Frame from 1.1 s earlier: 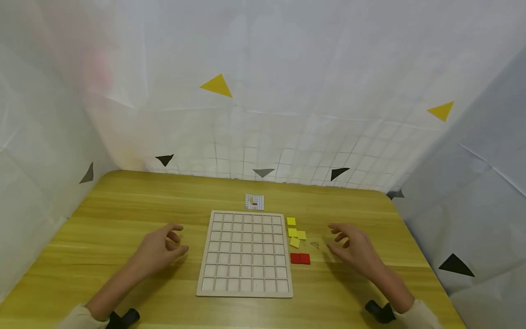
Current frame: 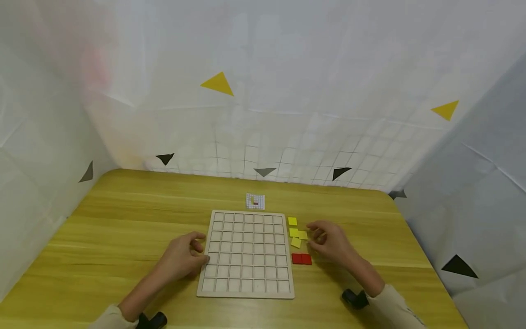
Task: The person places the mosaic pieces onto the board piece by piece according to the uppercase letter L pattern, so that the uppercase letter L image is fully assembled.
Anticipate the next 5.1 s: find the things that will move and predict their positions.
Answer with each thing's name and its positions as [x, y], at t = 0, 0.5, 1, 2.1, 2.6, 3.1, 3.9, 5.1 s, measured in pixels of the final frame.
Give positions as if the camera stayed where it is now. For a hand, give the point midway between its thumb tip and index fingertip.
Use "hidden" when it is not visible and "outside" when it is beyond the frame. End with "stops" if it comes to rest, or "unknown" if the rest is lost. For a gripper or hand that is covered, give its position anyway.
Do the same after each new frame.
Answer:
yellow square tile: [302, 235] [303, 235] [303, 235] [308, 233] [303, 230] [296, 229] [284, 227] [266, 225]
right hand: [313, 236] [308, 237] [308, 237] [313, 235] [308, 232] [302, 231] [287, 229] [270, 227]

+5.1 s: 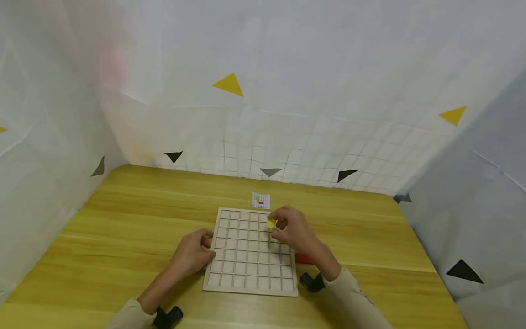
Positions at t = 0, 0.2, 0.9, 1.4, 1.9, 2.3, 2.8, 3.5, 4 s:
yellow square tile: [271, 223] [267, 223] [253, 220] [247, 221] [243, 223] stops
right hand: [275, 226] [271, 225] [257, 223] [251, 223] [248, 224] [248, 224] [248, 225] [248, 225] [255, 224]

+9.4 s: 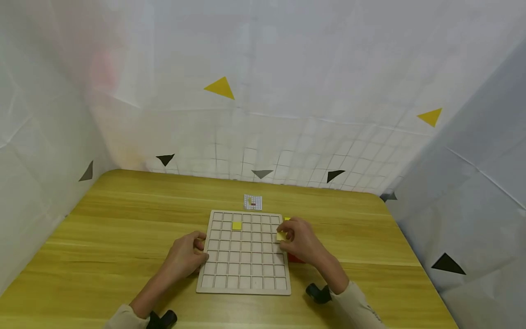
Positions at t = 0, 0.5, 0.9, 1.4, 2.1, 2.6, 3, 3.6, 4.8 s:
yellow square tile: [281, 236] [274, 236] [268, 235] [259, 234] [251, 234] [244, 234] [240, 234] [237, 235] [236, 236]
right hand: [285, 239] [277, 239] [272, 237] [263, 237] [254, 236] [247, 236] [244, 236] stops

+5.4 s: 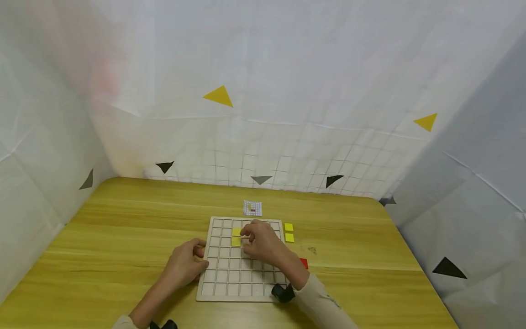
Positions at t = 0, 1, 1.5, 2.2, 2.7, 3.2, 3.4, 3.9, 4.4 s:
right hand: [248, 241] [272, 240] [280, 240] [293, 238] stops

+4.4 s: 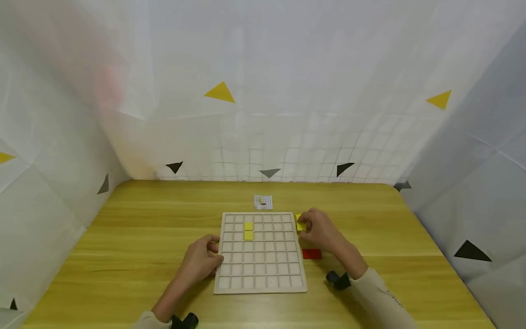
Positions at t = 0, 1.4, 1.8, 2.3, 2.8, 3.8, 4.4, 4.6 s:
yellow square tile: [302, 227] [284, 230] [278, 232] [273, 233] [267, 237] [254, 242] [250, 245] [249, 245]
right hand: [306, 229] [287, 233] [282, 234] [277, 236] [270, 240] [258, 244] [254, 248] [253, 248]

